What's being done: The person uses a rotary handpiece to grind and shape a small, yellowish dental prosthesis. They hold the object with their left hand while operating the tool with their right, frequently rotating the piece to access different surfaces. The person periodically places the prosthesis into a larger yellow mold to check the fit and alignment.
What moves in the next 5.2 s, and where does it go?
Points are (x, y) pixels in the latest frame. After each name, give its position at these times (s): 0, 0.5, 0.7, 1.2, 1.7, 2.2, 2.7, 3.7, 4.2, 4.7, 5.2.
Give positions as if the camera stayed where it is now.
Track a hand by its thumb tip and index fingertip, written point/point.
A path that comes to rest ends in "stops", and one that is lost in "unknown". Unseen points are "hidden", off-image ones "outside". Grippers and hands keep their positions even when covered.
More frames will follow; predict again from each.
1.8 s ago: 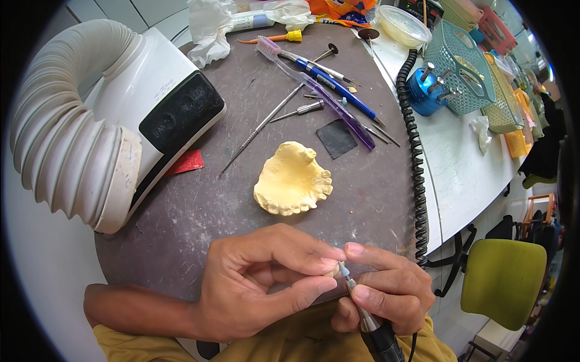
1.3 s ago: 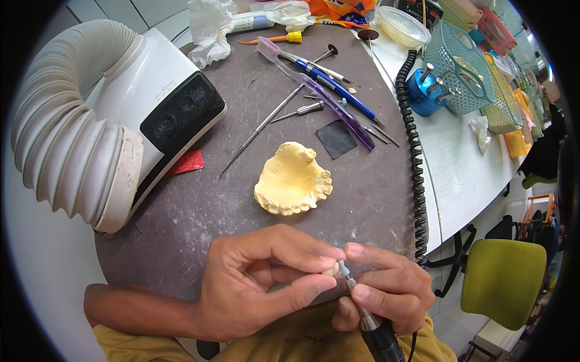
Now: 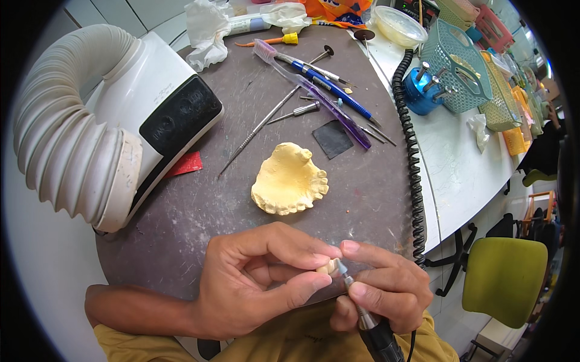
small yellowish dental prosthesis: (327, 267) (322, 257) (314, 233) (302, 196) (274, 146) (282, 155) (283, 161) (310, 152) (323, 148) (321, 171) (296, 192)
yellow dental mold: (289, 180) (289, 180) (289, 180) (289, 180) (289, 180) (289, 180) (289, 180) (289, 180) (307, 161) (286, 194) (290, 209)
black rotary handpiece: (378, 338) (483, 255) (449, 175) (397, 139) (402, 172) stops
purple toothbrush: (314, 92) (314, 92) (314, 92) (314, 92) (296, 79) (352, 69) (397, 145) (325, 86) (330, 86) (329, 85) (324, 86)
left hand: (319, 280)/(314, 265) (312, 262)/(317, 245) (303, 237)/(308, 224) (289, 203)/(290, 185) (267, 155)/(272, 135) (275, 161)/(283, 143) (276, 169)/(285, 151) (275, 165)/(284, 135) (298, 207)/(306, 166) (316, 227)/(300, 144) (324, 238)/(299, 133)
right hand: (334, 292)/(357, 282) (424, 242)/(424, 245) (420, 197)/(430, 197) (384, 173)/(408, 151) (328, 110)/(333, 90) (391, 98)/(389, 87) (409, 138)/(400, 107) (300, 168)/(293, 156) (340, 147)/(332, 137) (338, 171)/(328, 157) (316, 191)/(309, 178)

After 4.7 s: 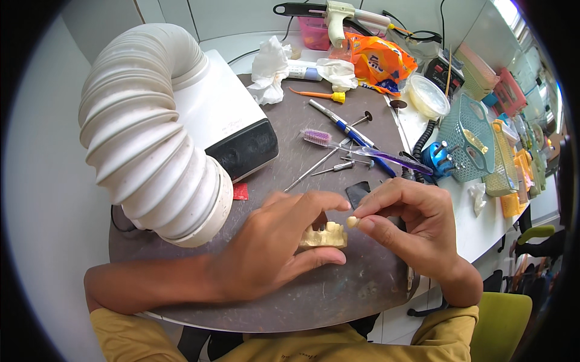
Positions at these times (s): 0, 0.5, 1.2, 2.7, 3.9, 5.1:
small yellowish dental prosthesis: (353, 222) (331, 235) (339, 229) (332, 236) (334, 251) (338, 286)
yellow dental mold: (323, 235) (323, 247) (320, 239) (319, 234) (321, 243) (317, 292)
black rotary handpiece: (410, 270) (410, 270) (410, 270) (410, 270) (458, 218) (366, 357)
purple toothbrush: (367, 152) (365, 152) (367, 152) (366, 153) (385, 145) (345, 191)
left hand: (338, 263)/(342, 199) (342, 273)/(343, 190) (330, 261)/(334, 207) (324, 262)/(321, 207) (326, 269)/(323, 212) (327, 311)/(346, 277)
right hand: (365, 224)/(360, 212) (347, 236)/(343, 226) (348, 247)/(347, 216) (334, 267)/(351, 241) (440, 239)/(439, 248) (328, 316)/(365, 315)

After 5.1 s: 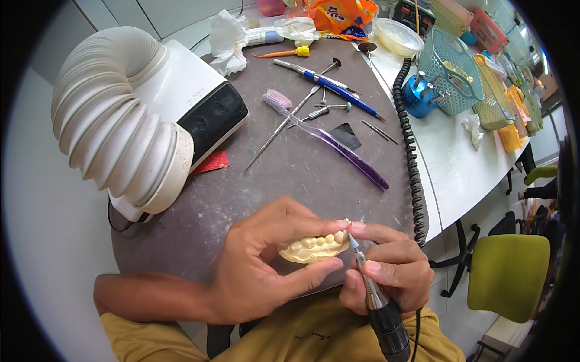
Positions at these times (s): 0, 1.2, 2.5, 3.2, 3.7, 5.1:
small yellowish dental prosthesis: (336, 237) (346, 238) (353, 249) stops
yellow dental mold: (314, 247) (329, 239) (336, 242) (335, 241) (334, 240) (332, 246)
black rotary handpiece: (382, 315) (396, 308) (401, 308) (403, 310) (399, 307) (401, 305)
left hand: (331, 268)/(342, 225) (330, 272)/(347, 227) (338, 288)/(348, 242) (338, 286)/(348, 243) (337, 283)/(346, 241) (337, 285)/(344, 237)
right hand: (333, 273)/(370, 264) (345, 274)/(376, 263) (350, 280)/(374, 268) (351, 281)/(377, 270) (349, 278)/(373, 265) (350, 276)/(377, 265)

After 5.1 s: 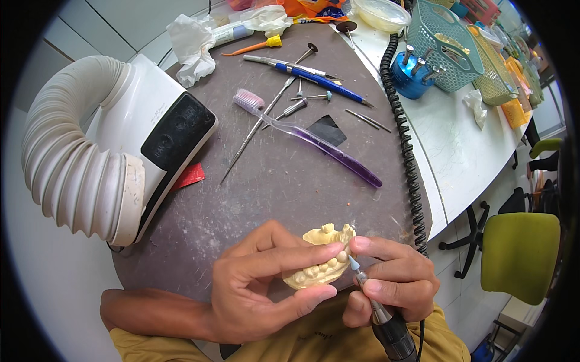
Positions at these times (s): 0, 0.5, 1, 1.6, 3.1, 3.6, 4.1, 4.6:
small yellowish dental prosthesis: (343, 256) (341, 256) (343, 257) (340, 256) (347, 253) (344, 245) (355, 227) (354, 253)
yellow dental mold: (319, 258) (318, 260) (319, 256) (317, 263) (318, 269) (322, 260) (281, 177) (259, 187)
black rotary handpiece: (390, 329) (386, 330) (392, 333) (385, 331) (423, 291) (422, 294) (434, 282) (422, 303)
left hand: (328, 297)/(332, 249) (327, 299)/(331, 250) (327, 296)/(332, 250) (330, 303)/(329, 249) (310, 263)/(332, 235) (310, 253)/(326, 222) (280, 211)/(305, 187) (341, 267)/(348, 245)
right hand: (340, 290)/(367, 281) (337, 291)/(361, 279) (340, 296)/(367, 286) (339, 287)/(359, 281) (344, 262)/(368, 245) (347, 252)/(371, 244) (358, 234)/(387, 219) (345, 259)/(379, 255)

